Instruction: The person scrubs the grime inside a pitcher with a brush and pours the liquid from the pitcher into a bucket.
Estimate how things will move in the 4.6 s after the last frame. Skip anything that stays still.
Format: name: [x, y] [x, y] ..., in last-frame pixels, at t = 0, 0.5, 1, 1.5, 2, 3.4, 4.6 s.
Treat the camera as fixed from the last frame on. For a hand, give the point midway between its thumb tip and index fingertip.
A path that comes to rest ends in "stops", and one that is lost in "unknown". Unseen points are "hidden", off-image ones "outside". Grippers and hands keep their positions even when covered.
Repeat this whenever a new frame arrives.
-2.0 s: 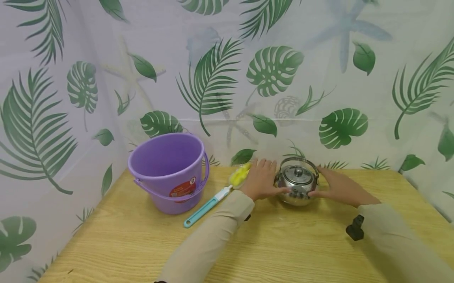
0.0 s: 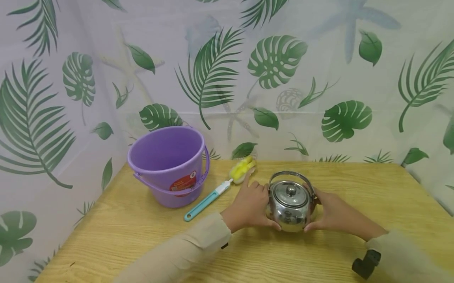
stainless steel teapot: [290, 208] [286, 215] stops
round steel teapot lid: [291, 193] [286, 201] [285, 202] [285, 202] [285, 202] [292, 191] [359, 201]
left hand: [277, 200] [273, 208] [272, 203] [269, 191] stops
right hand: [304, 201] [299, 207] [302, 203] [294, 192] [285, 197] [291, 187] [349, 194]

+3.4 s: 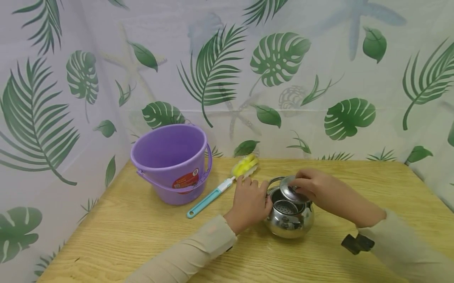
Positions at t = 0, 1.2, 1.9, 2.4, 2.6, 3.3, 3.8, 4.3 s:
round steel teapot lid: [294, 189] [362, 199] [369, 213] [370, 215] [372, 217] [380, 222] stops
right hand: [294, 185] [352, 193] [362, 207] [364, 209] [365, 211] [373, 214] [368, 211] [338, 200]

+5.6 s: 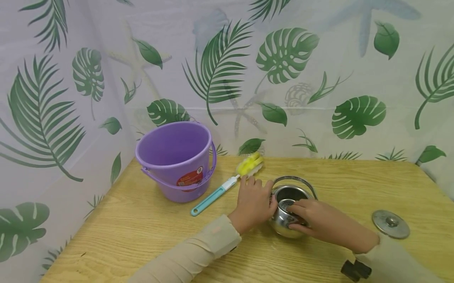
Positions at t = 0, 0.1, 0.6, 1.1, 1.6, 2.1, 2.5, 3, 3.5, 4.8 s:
metal tea strainer basket: [291, 200] [291, 200] [291, 199] [292, 199] [293, 194] [296, 187] [313, 178] [339, 178] [355, 186] [351, 199]
right hand: [290, 214] [290, 213] [290, 209] [293, 207] [291, 202] [298, 195] [313, 188] [338, 187] [351, 195] [347, 202]

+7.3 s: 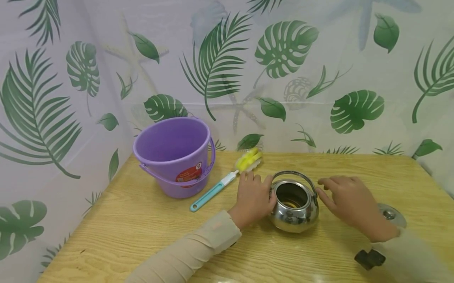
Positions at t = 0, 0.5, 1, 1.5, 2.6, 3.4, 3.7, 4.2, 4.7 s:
yellow sponge brush with blue handle: [226, 181] [226, 181] [226, 181] [226, 181] [226, 181] [229, 180] [229, 179] [229, 177] [231, 173]
left hand: [275, 181] [274, 182] [275, 182] [271, 180] [237, 180] [231, 183] [231, 182] [233, 179] [235, 174]

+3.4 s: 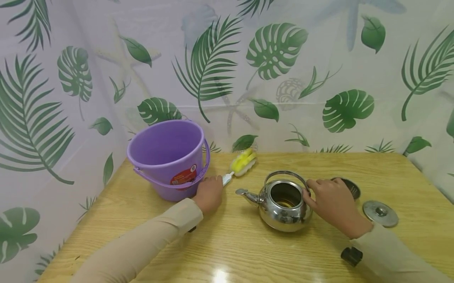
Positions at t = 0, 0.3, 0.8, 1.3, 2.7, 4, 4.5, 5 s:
yellow sponge brush with blue handle: [223, 181] [224, 180] [224, 178] [226, 175] [229, 156] [242, 151] [255, 154] [268, 156]
left hand: [226, 184] [227, 183] [228, 180] [230, 175] [230, 158] [241, 145] [256, 149] [269, 151]

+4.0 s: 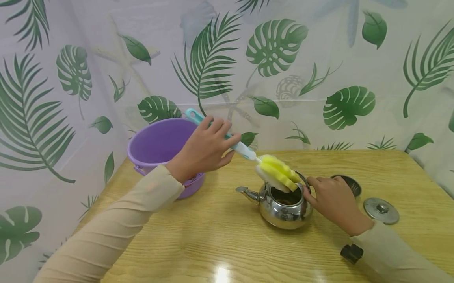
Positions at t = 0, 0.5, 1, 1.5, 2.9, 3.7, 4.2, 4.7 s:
yellow sponge brush with blue handle: [242, 149] [255, 152] [268, 154] [273, 160] [273, 165] [276, 166] stops
left hand: [241, 143] [256, 146] [269, 149] [274, 154] [274, 163] [277, 168] [283, 168] [280, 164]

